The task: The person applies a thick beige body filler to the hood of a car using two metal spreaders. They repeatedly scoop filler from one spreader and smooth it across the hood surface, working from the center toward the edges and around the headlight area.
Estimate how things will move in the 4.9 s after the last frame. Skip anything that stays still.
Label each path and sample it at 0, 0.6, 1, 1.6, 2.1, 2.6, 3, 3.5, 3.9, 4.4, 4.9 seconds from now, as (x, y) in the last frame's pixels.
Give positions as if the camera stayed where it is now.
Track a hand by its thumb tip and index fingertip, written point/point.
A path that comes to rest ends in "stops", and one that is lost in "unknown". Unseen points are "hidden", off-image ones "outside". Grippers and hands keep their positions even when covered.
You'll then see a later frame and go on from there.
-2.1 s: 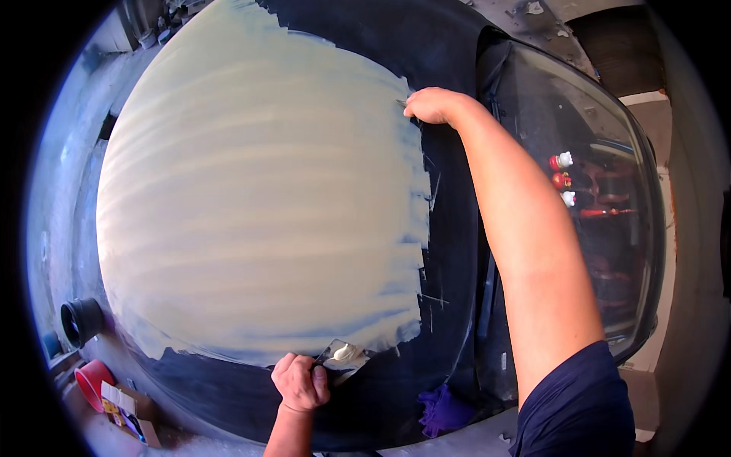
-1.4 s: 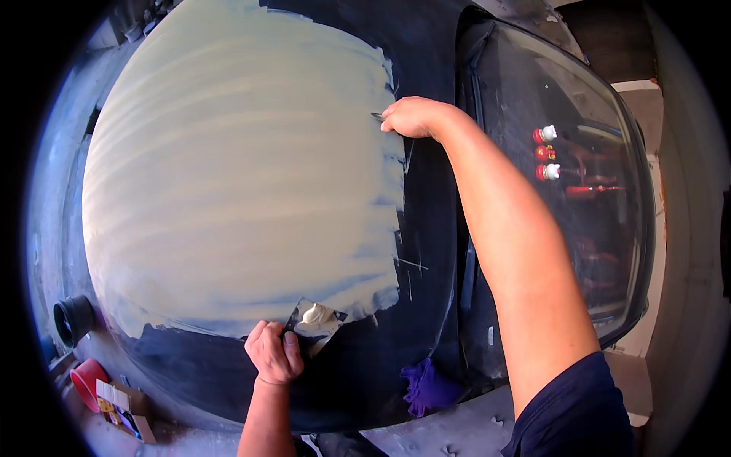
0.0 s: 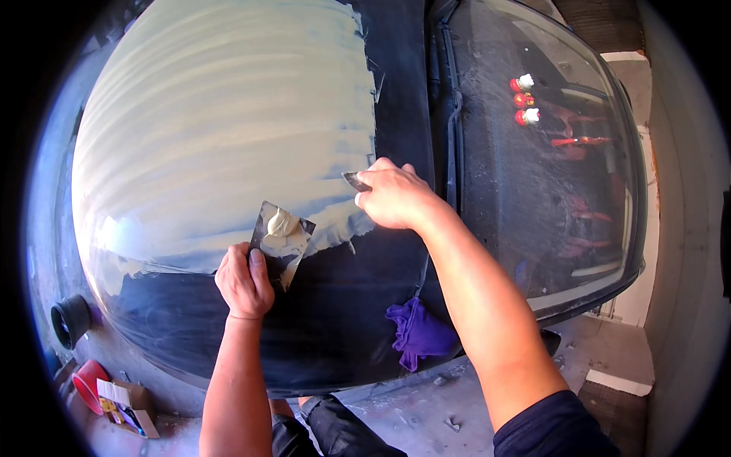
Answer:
plain rectangular metal spreader: (355, 181) (367, 221) (335, 131) (331, 167) (369, 146) (343, 217) (350, 120) (348, 133) (346, 143) (374, 106) (353, 217)
right hand: (370, 195)/(367, 187) (375, 238)/(378, 220) (348, 145)/(353, 136) (345, 189)/(341, 163) (376, 164)/(378, 139) (355, 237)/(351, 209) (365, 136)/(360, 126) (367, 219)/(360, 193) (355, 159)/(355, 140) (387, 119)/(383, 105) (364, 235)/(362, 209)

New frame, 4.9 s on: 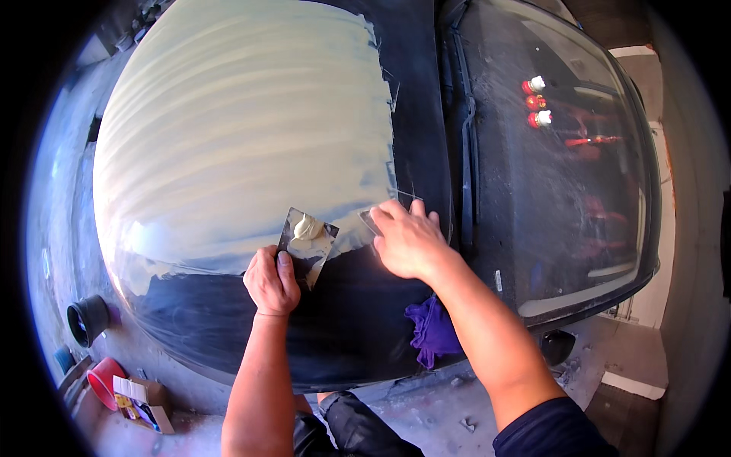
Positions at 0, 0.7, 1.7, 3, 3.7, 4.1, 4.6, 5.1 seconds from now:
metal spreader with a blob of beige filler: (305, 243) (303, 242) (300, 248) (289, 250) (280, 248) (286, 246) (298, 249) (299, 249)
plain rectangular metal spreader: (372, 222) (381, 239) (393, 292) (388, 295) (386, 295) (389, 294) (393, 290) (395, 287)
left hand: (282, 252)/(279, 251) (280, 250)/(277, 249) (280, 254)/(276, 255) (275, 255)/(267, 254) (269, 255)/(260, 252) (275, 255)/(265, 252) (280, 257)/(273, 252) (278, 256)/(275, 252)
right hand: (383, 239)/(381, 214) (392, 258)/(394, 240) (417, 292)/(387, 272) (411, 297)/(378, 277) (409, 298)/(373, 277) (412, 296)/(380, 275) (417, 289)/(385, 270) (421, 284)/(390, 266)

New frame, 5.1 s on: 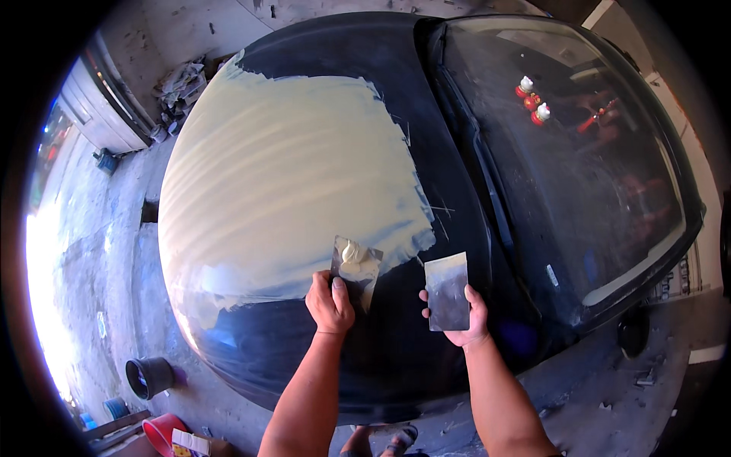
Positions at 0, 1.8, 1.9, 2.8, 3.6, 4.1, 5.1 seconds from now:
metal spreader with a blob of beige filler: (355, 271) outside outside (105, 369) (85, 277) (91, 228) (132, 133)
plain rectangular metal spreader: (448, 292) outside outside (131, 360) (81, 270) (90, 217) (155, 135)
left hand: (337, 278)/(335, 277) outside outside (106, 376)/(103, 367) (85, 281)/(84, 271) (88, 231)/(91, 221) (124, 141)/(132, 132)
right hand: (470, 283)/(440, 275) outside outside (130, 360)/(127, 353) (80, 271)/(81, 260) (95, 226)/(86, 220) (153, 135)/(156, 140)

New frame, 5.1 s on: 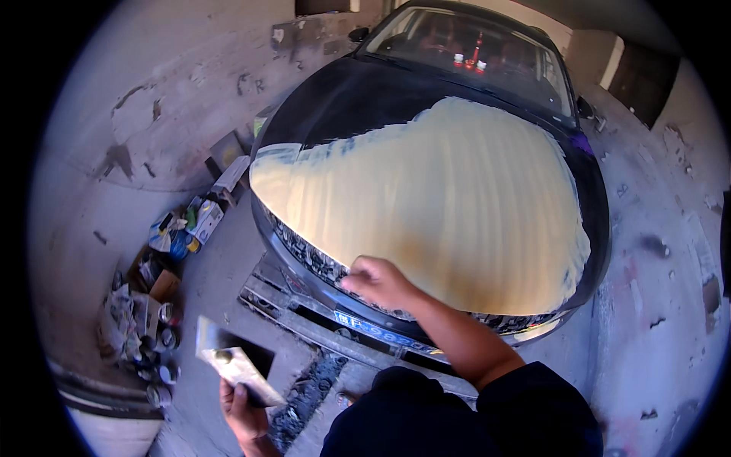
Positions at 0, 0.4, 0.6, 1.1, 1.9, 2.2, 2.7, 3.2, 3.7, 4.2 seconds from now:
metal spreader with a blob of beige filler: (238, 362) (189, 317) (175, 287) hidden hidden hidden hidden hidden hidden (252, 244)
plain rectangular metal spreader: (346, 278) (432, 145) (423, 119) (438, 112) (459, 104) (460, 105) (462, 105) (454, 105) hidden hidden
left hand: (242, 388)/(233, 364) (185, 332)/(179, 320) (178, 305)/(171, 297) (178, 273)/(172, 270) (188, 264)/(182, 258) (187, 269)/(181, 264) (186, 272)/(180, 267) (196, 267)/(192, 257) (194, 271)/(192, 262) (243, 268)/(244, 247)
right hand: (348, 278)/(357, 281) (422, 146)/(426, 142) (417, 121)/(431, 111) (373, 111)/(389, 101) (449, 105)/(465, 103) (428, 99)/(447, 96) (449, 106)/(465, 105) (442, 105)/(460, 102) unknown

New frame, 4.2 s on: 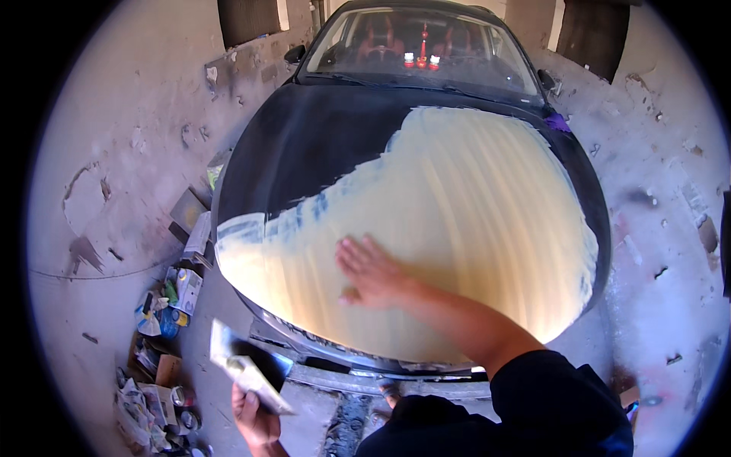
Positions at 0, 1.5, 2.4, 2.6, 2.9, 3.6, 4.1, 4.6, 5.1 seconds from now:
metal spreader with a blob of beige filler: (250, 366) (325, 298) (334, 287) (338, 285) (340, 275) (387, 286) (415, 354) (492, 396) (484, 416)
plain rectangular metal spreader: hidden (429, 106) (436, 108) (426, 112) (441, 136) (540, 316) (472, 383) (520, 434) (518, 414)
left hand: (253, 397)/(243, 370) (321, 305)/(300, 291) (330, 292)/(315, 280) (333, 291)/(319, 279) (335, 284)/(320, 271) (381, 297)/(375, 282) (409, 366)/(405, 348) (487, 407)/(485, 387) (483, 425)/(473, 412)
right hand: (343, 297)/(342, 256) (438, 109)/(434, 105) (438, 110)/(435, 107) (431, 112)/(429, 113) (445, 137)/(442, 136) (532, 325)/(532, 301) (473, 397)/(473, 373) (530, 427)/(514, 419) (520, 425)/(518, 410)

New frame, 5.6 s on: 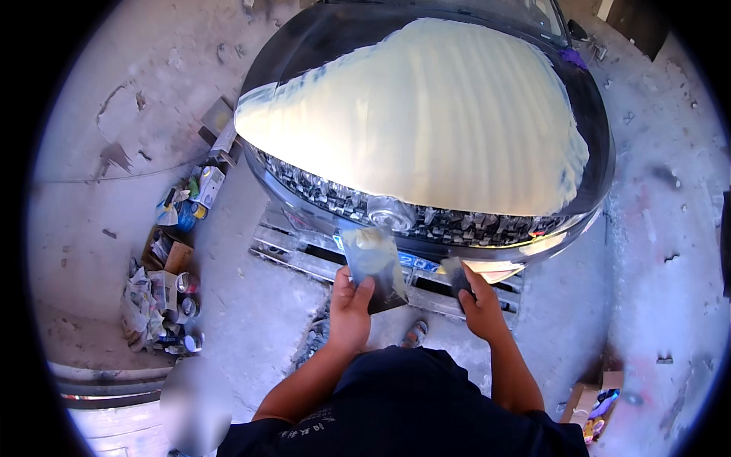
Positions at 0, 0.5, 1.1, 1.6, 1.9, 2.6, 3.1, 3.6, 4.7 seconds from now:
metal spreader with a blob of beige filler: (375, 268) (285, 296) (213, 249) (224, 167) (268, 120) (318, 96) stops
plain rectangular metal spreader: (458, 280) (308, 288) (300, 258) (324, 225) (309, 223) (352, 204) (359, 204) (352, 204) (334, 197)
left hand: (369, 281)/(365, 266) (284, 311)/(280, 294) (216, 267)/(210, 256) (217, 174)/(220, 166) (257, 117)/(265, 113) (307, 91)/(314, 91) stops
right hand: (464, 293)/(462, 263) (310, 312)/(299, 287) (296, 279)/(293, 254) (318, 241)/(325, 218) (297, 230)/(313, 215) (336, 215)/(347, 198) (345, 213)/(354, 195) (337, 214)/(346, 193) (319, 208)/(327, 189)

